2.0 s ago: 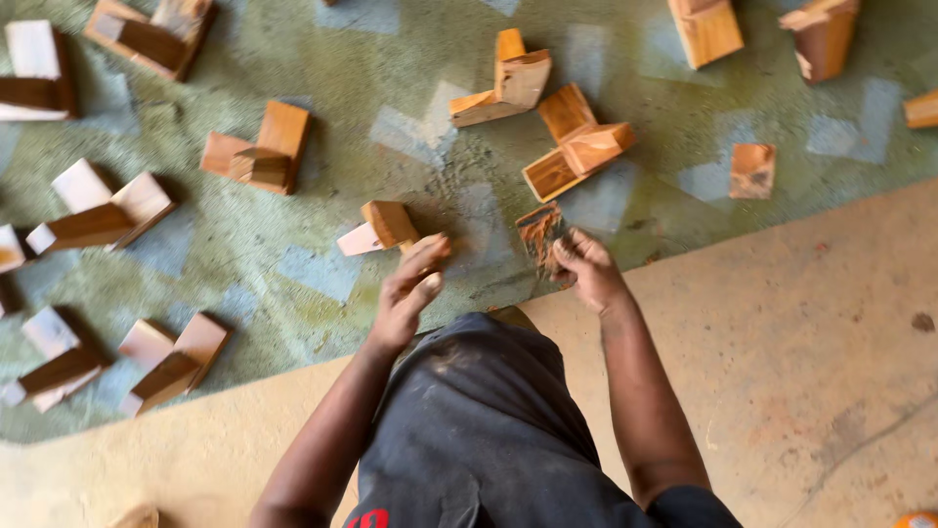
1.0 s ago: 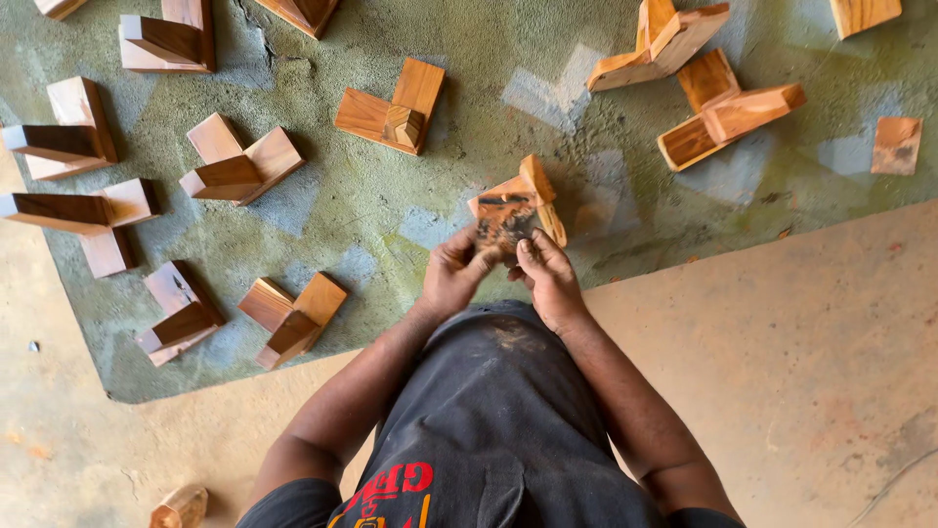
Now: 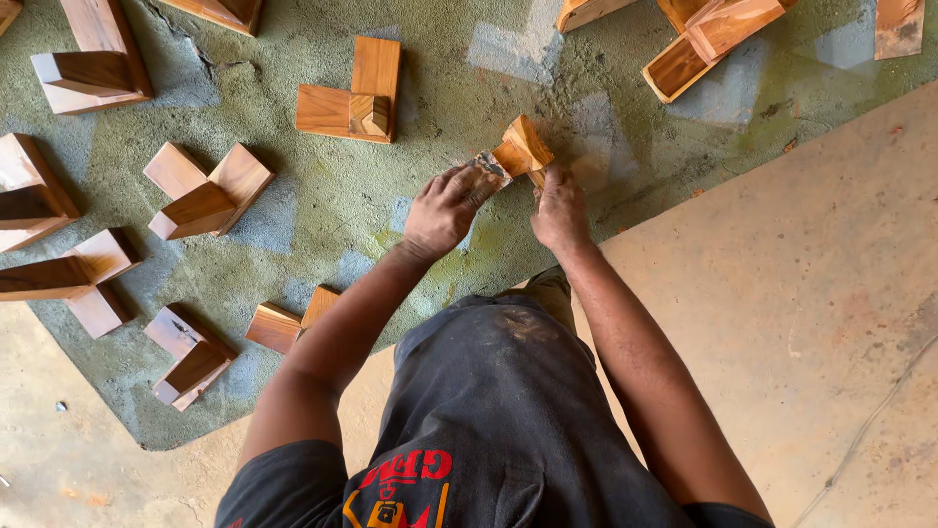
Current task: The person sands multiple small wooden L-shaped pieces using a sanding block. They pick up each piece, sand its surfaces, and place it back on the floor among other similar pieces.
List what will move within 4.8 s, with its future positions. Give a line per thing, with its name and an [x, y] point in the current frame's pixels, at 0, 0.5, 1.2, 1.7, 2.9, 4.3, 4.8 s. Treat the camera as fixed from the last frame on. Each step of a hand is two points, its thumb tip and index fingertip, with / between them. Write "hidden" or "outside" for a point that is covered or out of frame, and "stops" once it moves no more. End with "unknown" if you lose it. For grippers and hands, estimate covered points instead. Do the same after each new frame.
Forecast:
dark putty-smeared scraper card: [487, 175] [490, 174] [483, 174] [460, 196] [475, 185] [493, 215] [521, 243]
L-shaped wooden leg with pale base: [522, 151] [518, 161] [514, 158] [502, 167] [505, 158] [506, 168] [506, 168]
left hand: [476, 197]/[499, 176] [482, 209]/[511, 183] [499, 195]/[515, 175] [469, 219]/[493, 194] [493, 198]/[501, 188] [485, 232]/[481, 211] [489, 264]/[492, 216]
right hand: [538, 189]/[548, 159] [538, 206]/[543, 171] [532, 205]/[541, 163] [526, 204]/[532, 163] [526, 199]/[530, 166] [506, 230]/[498, 225] [537, 230]/[527, 221]

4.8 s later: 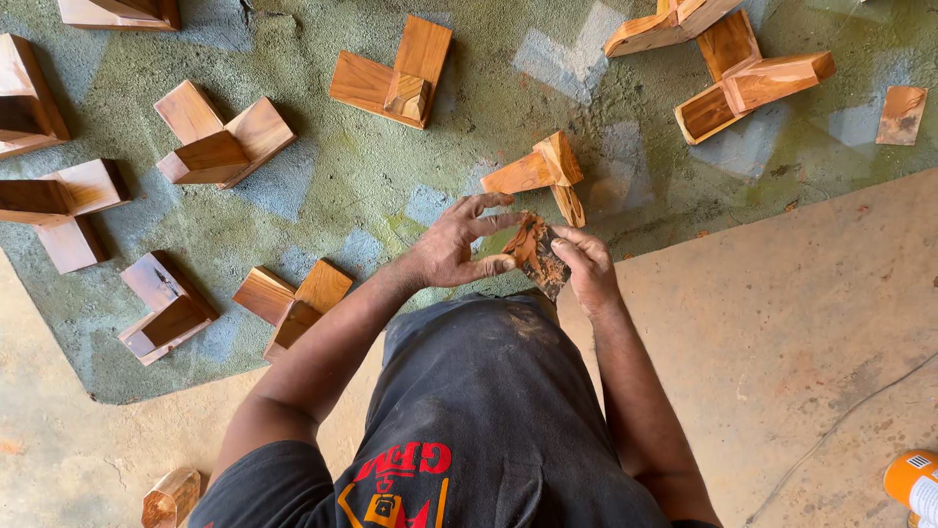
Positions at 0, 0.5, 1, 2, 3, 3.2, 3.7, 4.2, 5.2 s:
dark putty-smeared scraper card: [538, 254] [551, 248] [570, 85] [576, 102] [569, 102] [564, 102] [559, 103] [560, 107] [551, 207]
L-shaped wooden leg with pale base: [545, 170] [545, 170] [542, 167] [537, 177] [527, 179] [526, 179] [519, 179] [515, 183] [481, 249]
left hand: [514, 272]/[524, 219] [513, 274]/[513, 252] [551, 194]/[531, 141] [556, 223]/[539, 159] [554, 245]/[549, 195] [547, 202]/[530, 152] [532, 225]/[554, 190] [504, 234]/[507, 202] [474, 228]/[462, 197]
right hand: [559, 243]/[548, 231] [576, 233]/[570, 222] [596, 57]/[588, 52] [598, 82]/[605, 66] [591, 84]/[598, 66] [585, 82]/[585, 68] [578, 81]/[578, 67] [582, 99]/[576, 103] [579, 204]/[573, 200]

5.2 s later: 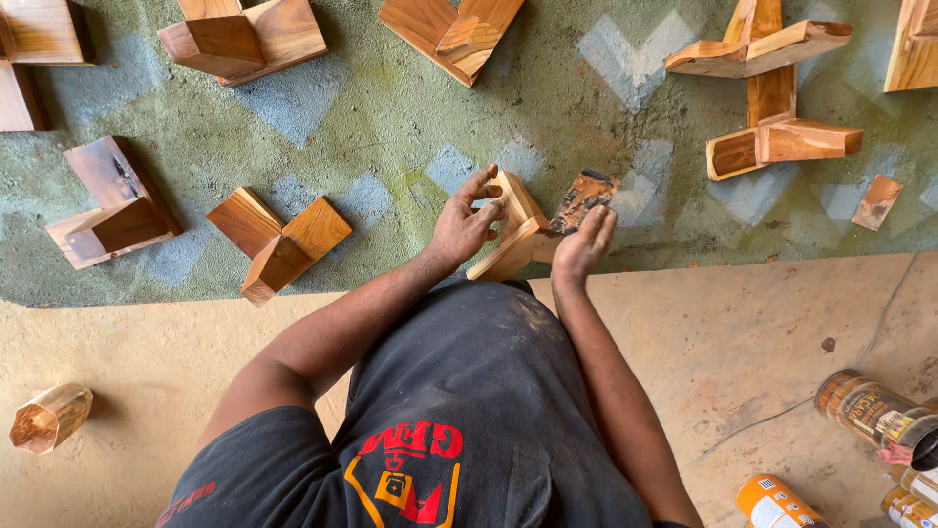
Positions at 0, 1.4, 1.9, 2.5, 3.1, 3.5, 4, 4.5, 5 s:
dark putty-smeared scraper card: [583, 202] [592, 176] [594, 175] [601, 180] [604, 107] [514, 208] [531, 210] [553, 177] [538, 188]
L-shaped wooden leg with pale base: [519, 229] [554, 219] [554, 220] [547, 212] [552, 68] stops
light orange putty scraper card: [876, 202] [876, 202] [876, 202] [876, 202] [876, 202] [876, 202] [876, 202] [876, 202] [808, 197]
left hand: [501, 203]/[493, 166] [509, 228]/[526, 197] [503, 231]/[522, 205] [509, 237]/[519, 223] [413, 194]/[411, 160] [467, 195]/[472, 159] [527, 210]/[517, 194] [538, 195]/[542, 195] [534, 203]/[535, 194]
right hand: [614, 207]/[608, 201] [612, 169]/[589, 168] [613, 173]/[592, 166] [627, 178]/[606, 184] [634, 108]/[615, 102] [533, 196]/[518, 194] [554, 204]/[538, 204] [667, 184]/[659, 176] [741, 198]/[768, 200]

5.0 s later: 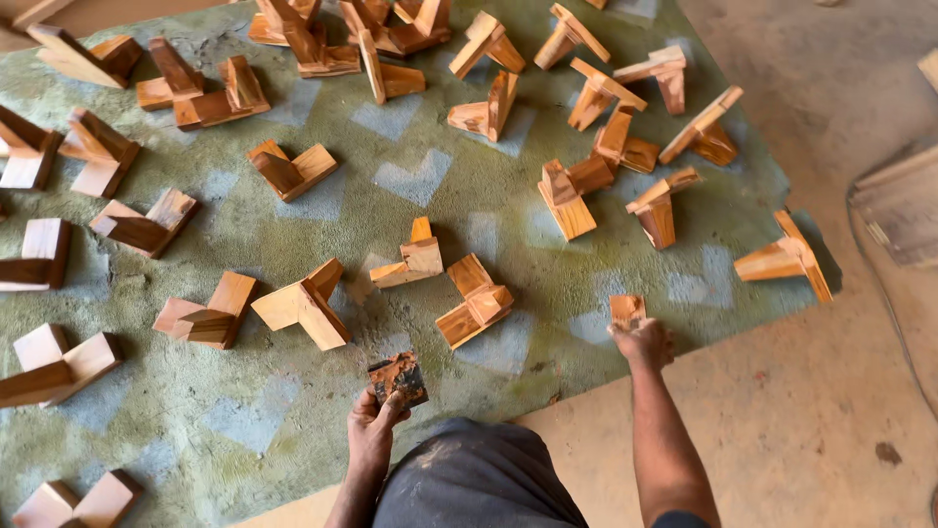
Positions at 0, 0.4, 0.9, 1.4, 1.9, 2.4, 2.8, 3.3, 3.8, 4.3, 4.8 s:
dark putty-smeared scraper card: [397, 380] [418, 382] [381, 389] [268, 441] [203, 462] [213, 417] [248, 419] [206, 412] [210, 406] [189, 411] [189, 411]
light orange putty scraper card: [627, 312] [617, 314] [470, 341] [314, 427] [252, 441] [236, 416] [262, 380] [190, 423] stops
L-shaped honey-brown wooden leg: [208, 315] [208, 315] [208, 315] [208, 315] [208, 315] [208, 315] [208, 315] [208, 315] [209, 314] [266, 347] [238, 361]
left hand: [396, 395]/[398, 386] [418, 398]/[417, 392] [393, 398]/[390, 381] [347, 432]/[339, 405] [309, 432]/[304, 409] [299, 421]/[296, 397] [302, 415]/[315, 400] [265, 388]/[254, 375] [306, 405]/[294, 368] [300, 397]/[296, 406] [294, 381]/[300, 361]
right hand: [604, 326]/[638, 319] [598, 325]/[629, 316] [499, 339]/[491, 321] [387, 382]/[378, 379] [379, 361]/[368, 358] [364, 362]/[354, 362] [390, 350]/[383, 341] [362, 358]/[372, 320] [290, 296]/[306, 270] [363, 318]/[373, 310] [323, 303]/[340, 294]

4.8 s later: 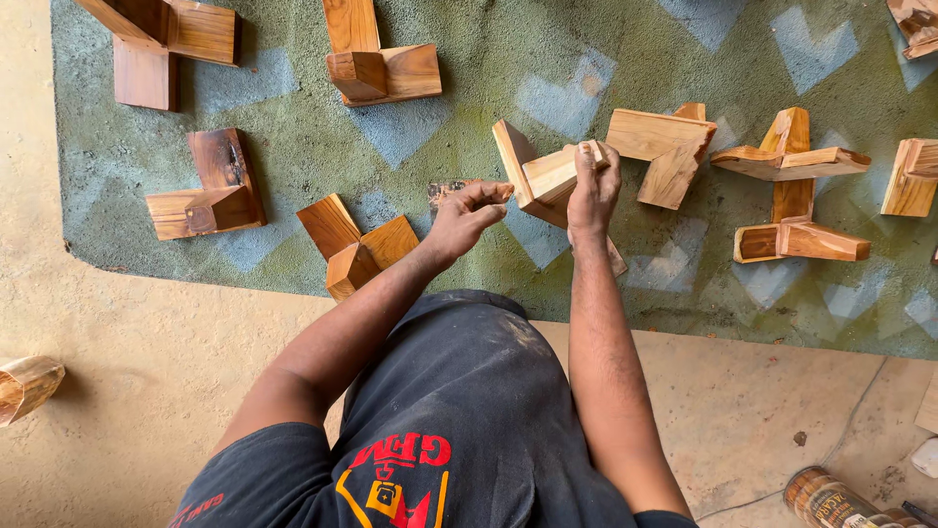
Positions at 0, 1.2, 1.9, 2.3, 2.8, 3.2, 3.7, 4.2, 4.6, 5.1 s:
L-shaped honey-brown wooden leg: [545, 175] [538, 175] [527, 187] [522, 188] [519, 187] [517, 186] [516, 189] [515, 184] [540, 188] [534, 204]
left hand: [507, 203]/[515, 183] [506, 216]/[516, 176] [477, 217]/[495, 198] [489, 214]/[494, 185] [499, 262]/[496, 221] [494, 219]/[490, 183] [496, 260]/[495, 227] [496, 245]/[494, 212] [493, 230]/[503, 197] [498, 214]/[509, 169]
right hand: [591, 138]/[592, 132] [584, 141]/[589, 132] [548, 174]/[560, 161] [541, 180]/[554, 168] [536, 186]/[551, 172] [536, 184]/[550, 171] [533, 189]/[549, 174] [540, 177]/[557, 164] [565, 174]/[605, 156] [547, 169]/[555, 170]

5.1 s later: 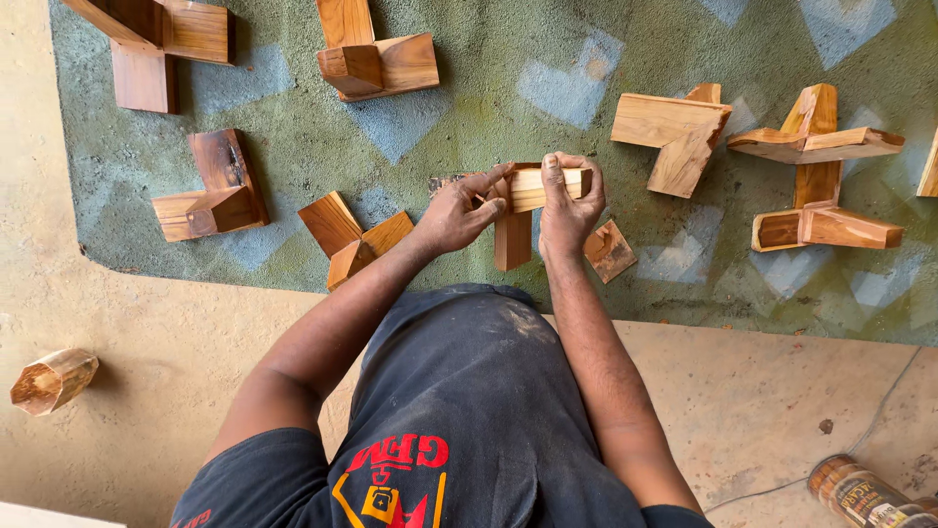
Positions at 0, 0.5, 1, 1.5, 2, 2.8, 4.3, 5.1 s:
L-shaped honey-brown wooden leg: [533, 198] [524, 198] [525, 198] [528, 194] [539, 192] [537, 193] [552, 167] [553, 172]
left hand: [503, 205]/[513, 159] [468, 204]/[491, 183] [496, 209]/[505, 168] [512, 243]/[501, 184] [505, 243]/[509, 202] [489, 194]/[512, 164] [494, 195]/[506, 174] [539, 204]/[553, 161]
right hand: [552, 158]/[561, 158] [538, 159]/[547, 161] [546, 160]/[555, 163] [551, 159]/[555, 166] [577, 155]/[582, 161] [578, 150]/[582, 157] [566, 211]/[576, 176] [561, 212]/[576, 175]

